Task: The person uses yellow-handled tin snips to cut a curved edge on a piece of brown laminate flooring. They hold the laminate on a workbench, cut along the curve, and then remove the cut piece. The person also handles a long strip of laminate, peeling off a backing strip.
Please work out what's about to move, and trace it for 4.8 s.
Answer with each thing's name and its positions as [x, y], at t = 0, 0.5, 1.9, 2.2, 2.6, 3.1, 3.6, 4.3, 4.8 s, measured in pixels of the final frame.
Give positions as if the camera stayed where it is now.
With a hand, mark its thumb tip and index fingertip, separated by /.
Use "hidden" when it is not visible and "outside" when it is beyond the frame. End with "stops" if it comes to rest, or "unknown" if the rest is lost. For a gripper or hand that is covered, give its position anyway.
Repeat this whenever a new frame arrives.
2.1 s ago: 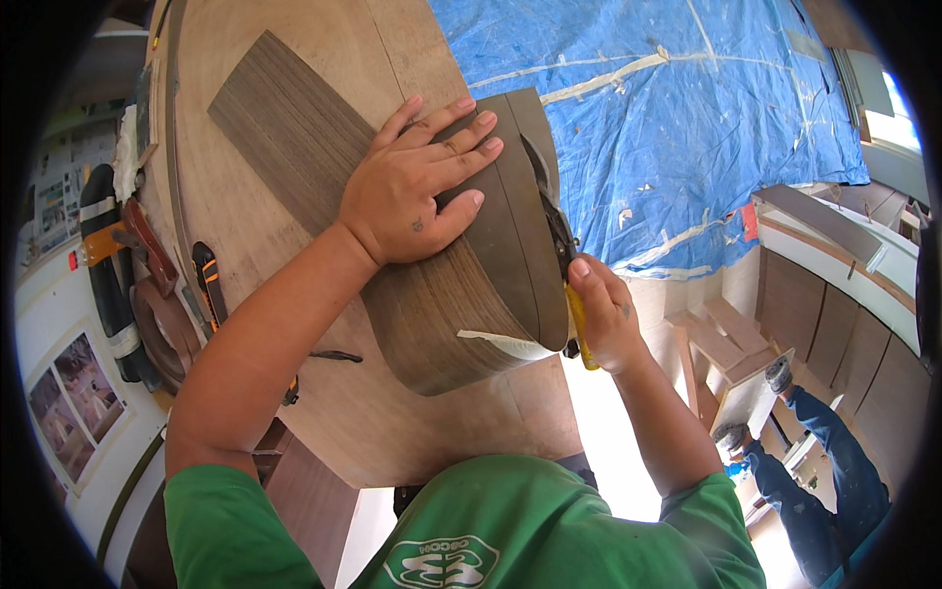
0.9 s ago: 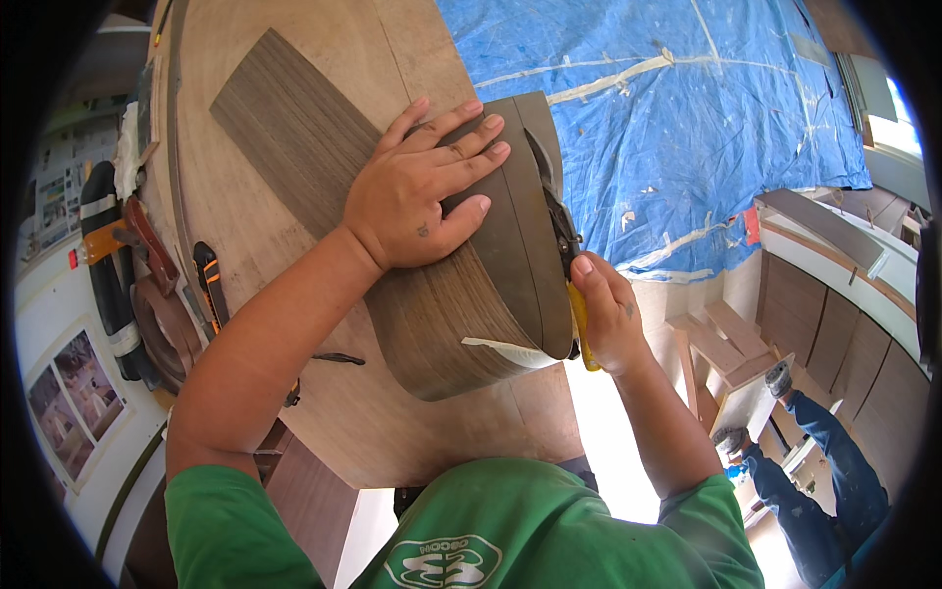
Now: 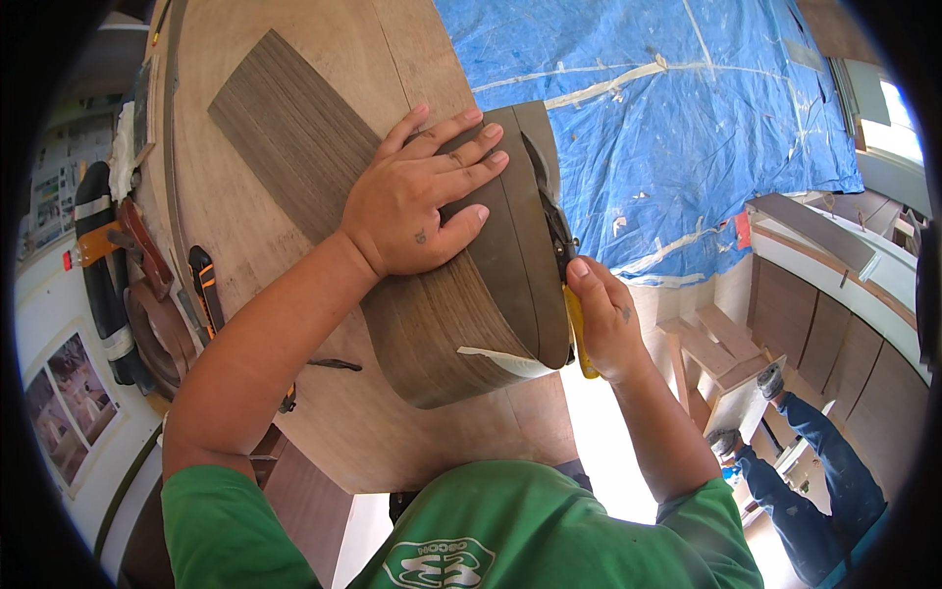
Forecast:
yellow-handled tin snips: [567, 264] [565, 260] [563, 249] [562, 245] [562, 245] [562, 239] [563, 241] [562, 236] [562, 232]
right hand: [576, 260]/[547, 278] [577, 258]/[552, 284] [575, 245]/[545, 268] [573, 244]/[544, 267] [573, 244]/[544, 265] [572, 240]/[544, 262] [573, 239]/[548, 268] [572, 233]/[547, 264] [571, 229]/[545, 257]

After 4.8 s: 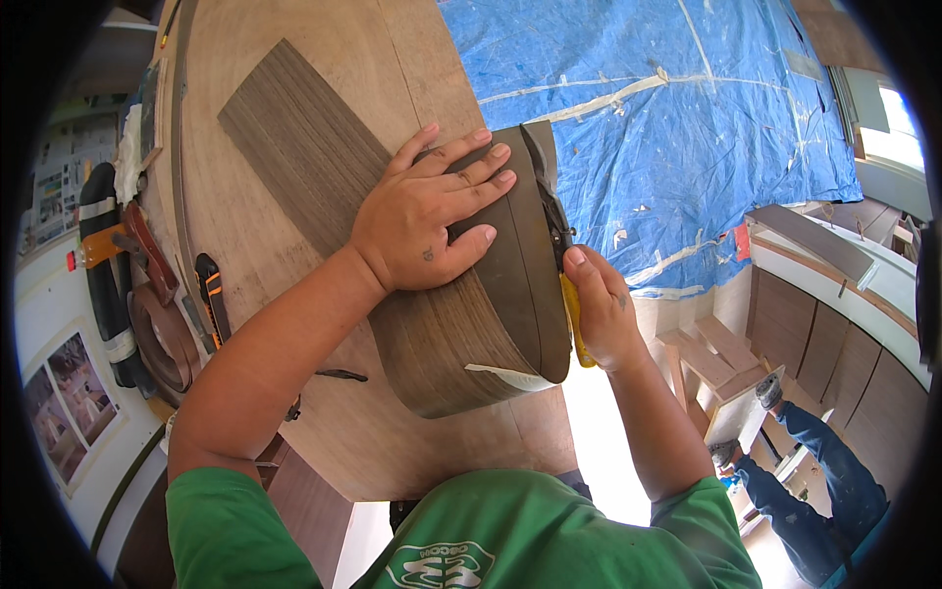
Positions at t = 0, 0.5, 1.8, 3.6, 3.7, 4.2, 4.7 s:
yellow-handled tin snips: [565, 249] [563, 245] [627, 363] [505, 484] [498, 472] [523, 542] [523, 542]
wide brown laminate sheet: hidden hidden [426, 344] [309, 439] [354, 408] [526, 485] [661, 555]
piece of cream masking tape: [512, 377] [512, 377] [512, 377] [288, 374] [326, 341] [575, 413] [774, 462]
right hand: [574, 246]/[548, 273] [574, 244]/[551, 273] [616, 371]/[613, 385] [502, 442]/[491, 407] [495, 435]/[481, 400] [554, 433]/[558, 419] [714, 543]/[714, 517]

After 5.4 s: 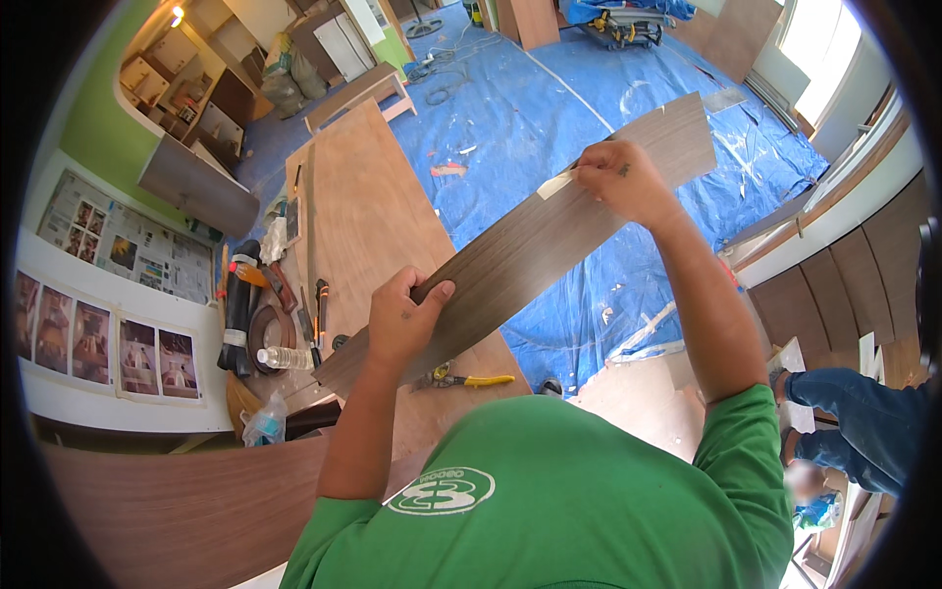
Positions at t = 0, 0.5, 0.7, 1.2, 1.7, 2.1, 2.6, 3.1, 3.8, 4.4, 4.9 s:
wide brown laminate sheet: [523, 250] [461, 255] [444, 270] [503, 291] [498, 259] [450, 246] [439, 250] [432, 252] [500, 280] [495, 263] [465, 232]
piece of cream masking tape: [555, 184] [715, 116] [698, 143] [622, 177] [636, 195] [599, 213] [602, 212] [602, 199] [589, 203] [591, 198] [570, 200]
left hand: [448, 286]/[426, 298] [394, 300]/[374, 307] [391, 300]/[370, 305] [382, 315]/[367, 310] [414, 216]/[412, 197] [556, 232]/[554, 222] [547, 225]/[551, 223] [524, 215]/[522, 204] [533, 219]/[532, 219] [501, 191]/[503, 190] [447, 316]/[446, 327]
right hand: [581, 175]/[577, 176] [721, 130]/[713, 140] [697, 157]/[689, 162] [634, 189]/[629, 193] [641, 216]/[629, 220] [601, 236]/[590, 243] [601, 238]/[588, 243] [598, 225]/[585, 230] [587, 230]/[576, 234] [585, 224]/[574, 231] [558, 229]/[555, 226]

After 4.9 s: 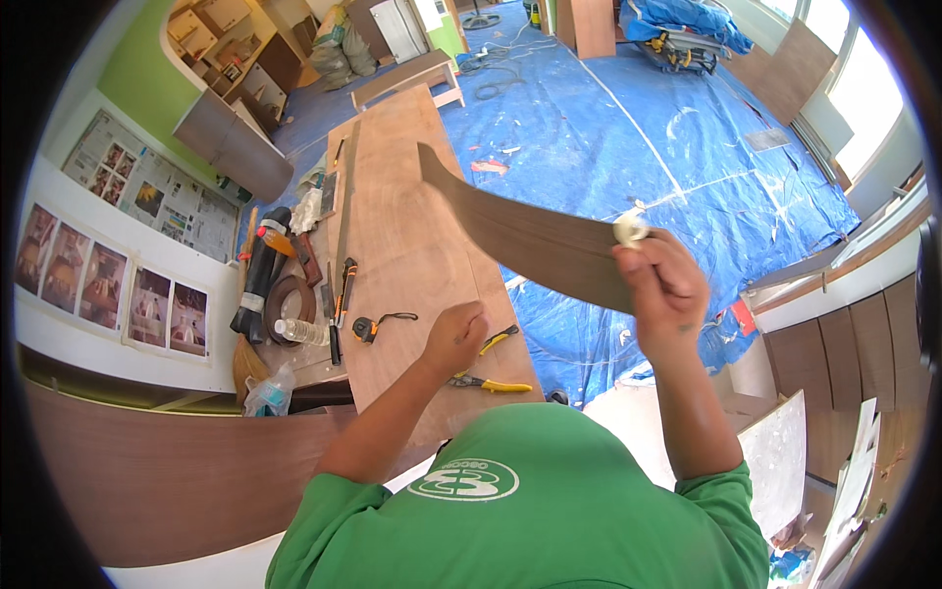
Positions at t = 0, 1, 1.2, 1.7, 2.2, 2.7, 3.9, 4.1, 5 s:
wide brown laminate sheet: [515, 239] [441, 222] stops
narrow brown laminate strip: hidden hidden hidden hidden hidden [558, 336] [555, 360] [556, 351] [665, 256]
piece of cream masking tape: [630, 228] [499, 341] [487, 351] [507, 391] [534, 378] hidden hidden hidden hidden
long tapered strip of cream masking tape: hidden hidden hidden hidden hidden hidden [597, 375] [592, 357] [662, 254]
left hand: [483, 318]/[478, 328] [412, 414]/[411, 422] [426, 386]/[426, 388] [491, 392]/[496, 391] [520, 381]/[522, 376] [498, 235]/[488, 219] [472, 221]/[456, 217] [471, 226]/[448, 216] [502, 232]/[489, 215]
right hand: [618, 257]/[616, 254] [451, 342]/[450, 339] [492, 362]/[494, 370] [508, 399]/[506, 404] [536, 377]/[529, 387] [615, 388]/[611, 389] [624, 365]/[627, 365] [619, 352]/[620, 354] [721, 259]/[709, 244]

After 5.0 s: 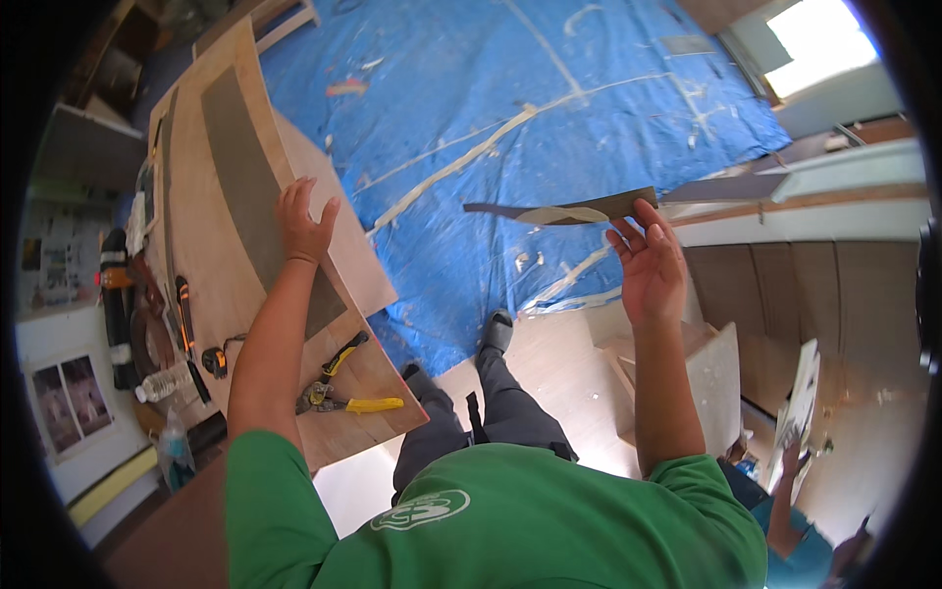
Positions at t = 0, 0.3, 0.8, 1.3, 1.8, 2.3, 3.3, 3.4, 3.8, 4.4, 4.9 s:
narrow brown laminate strip: [567, 214] [566, 345] [516, 356] [559, 300] [616, 307] [643, 350] [673, 274] [671, 251] [665, 213] [737, 224] [842, 360]
long tapered strip of cream masking tape: [562, 215] [543, 375] [503, 495] [565, 514] [630, 527] [690, 533] [671, 557] [660, 553] [639, 543] [480, 495] [605, 386]
left hand: [334, 197]/[315, 178] [473, 350]/[471, 333] [517, 467]/[510, 476] [609, 449]/[624, 451] [671, 470]/[662, 456] [635, 568]/[639, 559] outside outside outside [427, 512]/[407, 513] [603, 387]/[601, 350]
right hand: [655, 230]/[637, 201] [663, 382]/[649, 324] [544, 533]/[558, 459] [665, 516]/[682, 452] [758, 485]/[755, 435] [845, 419]/[841, 392] [922, 278]/[919, 240] unknown

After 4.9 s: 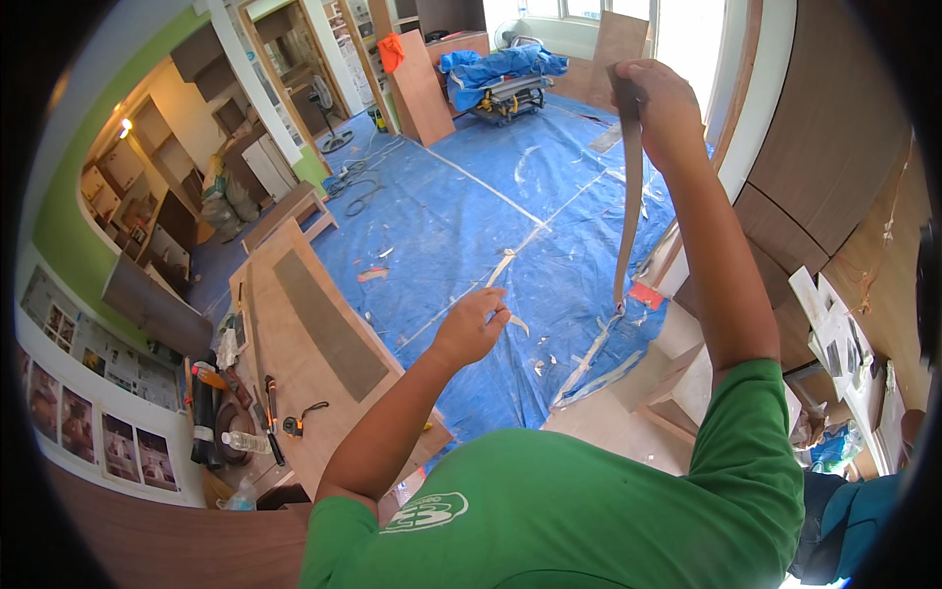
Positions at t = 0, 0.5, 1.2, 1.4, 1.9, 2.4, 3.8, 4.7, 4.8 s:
narrow brown laminate strip: [633, 199] [630, 236] [520, 224] [520, 240] [535, 244] [368, 345] [443, 297] [438, 407] [439, 405]
left hand: [509, 318]/[503, 303] [581, 335]/[566, 292] [514, 329]/[506, 321] [504, 357]/[494, 346] [386, 376]/[380, 372] [357, 356]/[357, 325] [462, 446]/[465, 444] [420, 402]/[406, 425] [409, 403]/[397, 426]
right hand: [631, 64]/[614, 64] [709, 60]/[679, 47] [505, 223]/[492, 226] [541, 119]/[522, 135] [705, 52]/[705, 68] [584, 193]/[567, 185] [556, 328]/[553, 308] [553, 365]/[567, 362] [556, 358]/[570, 354]

